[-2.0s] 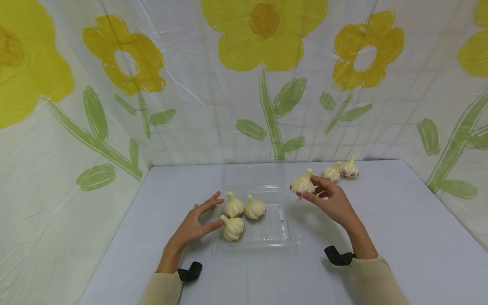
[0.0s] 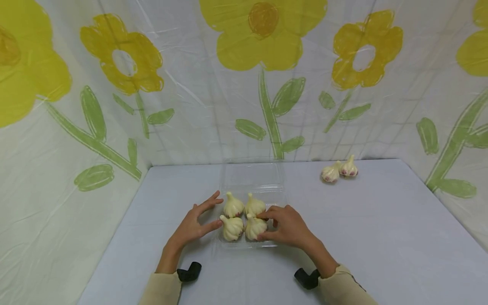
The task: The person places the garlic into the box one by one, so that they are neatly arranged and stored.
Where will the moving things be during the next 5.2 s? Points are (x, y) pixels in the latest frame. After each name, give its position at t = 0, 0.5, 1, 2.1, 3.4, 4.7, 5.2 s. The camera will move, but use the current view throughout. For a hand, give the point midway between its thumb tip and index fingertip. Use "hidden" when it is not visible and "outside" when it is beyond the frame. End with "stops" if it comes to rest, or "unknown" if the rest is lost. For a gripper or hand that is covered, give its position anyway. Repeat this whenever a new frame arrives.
right hand: (254, 229) (254, 228) (255, 227) (288, 189) (331, 183) (327, 173) (327, 175)

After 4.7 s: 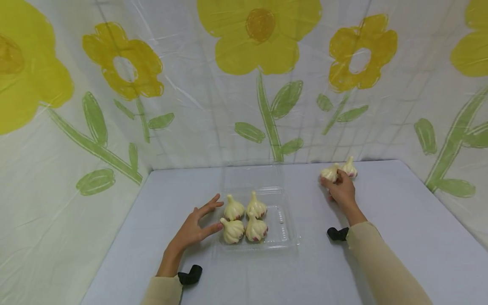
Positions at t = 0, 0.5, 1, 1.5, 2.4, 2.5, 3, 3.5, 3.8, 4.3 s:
white garlic bulb: (329, 175) (328, 176) (320, 186) (312, 186) (287, 194) (284, 195) (276, 204) (275, 208) stops
right hand: (326, 174) (326, 177) (319, 187) (312, 188) (286, 196) (284, 197) (274, 207) (272, 209) stops

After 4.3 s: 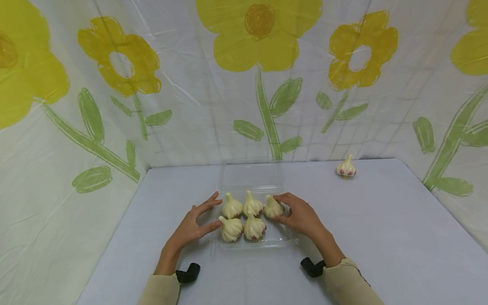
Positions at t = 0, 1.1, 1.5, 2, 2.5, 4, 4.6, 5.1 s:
right hand: (271, 209) (270, 207) (277, 195) (307, 187) (325, 185) (346, 178) (348, 169) (345, 166)

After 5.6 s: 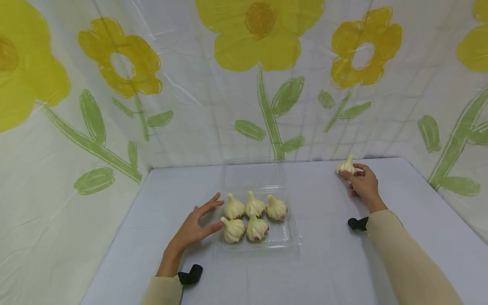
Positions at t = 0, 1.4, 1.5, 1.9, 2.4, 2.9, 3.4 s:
white garlic bulb: (345, 168) (338, 173) (337, 173) (328, 178) (316, 185) (298, 196) (283, 213)
right hand: (346, 168) (337, 173) (336, 174) (327, 180) (316, 187) (299, 198) (285, 216)

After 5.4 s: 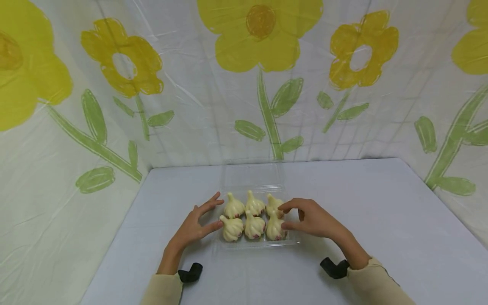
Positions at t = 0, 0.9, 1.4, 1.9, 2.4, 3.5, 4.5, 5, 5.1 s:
right hand: (278, 219) (287, 181) (282, 174) (277, 172) (276, 169) (279, 164) (287, 184) (291, 195) (291, 197)

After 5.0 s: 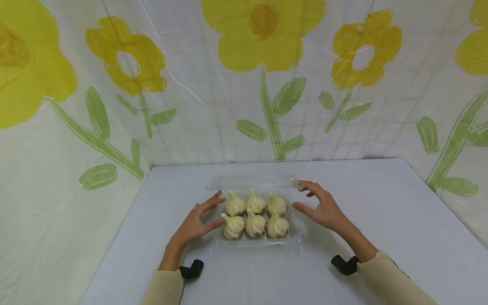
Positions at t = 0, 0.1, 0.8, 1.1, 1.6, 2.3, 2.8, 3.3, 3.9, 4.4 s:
white garlic bulb: (255, 225) (255, 225) (255, 225) (255, 225) (255, 225) (255, 222) (255, 210) (255, 207) (255, 204) (255, 199)
white garlic bulb: (277, 205) (277, 205) (277, 205) (277, 205) (277, 205) (276, 203) (275, 193) (274, 189) (274, 187) (273, 182)
white garlic bulb: (278, 226) (278, 226) (278, 226) (278, 226) (278, 226) (277, 223) (276, 211) (275, 207) (274, 204) (274, 200)
clear plastic clamshell box: (256, 213) (256, 213) (256, 213) (257, 214) (257, 215) (255, 212) (256, 201) (255, 197) (255, 195) (255, 189)
left hand: (221, 211) (220, 211) (219, 206) (218, 206) (213, 204) (219, 208) (218, 200) stops
right hand: (292, 194) (292, 196) (293, 202) (294, 202) (292, 205) (288, 211) (286, 201) stops

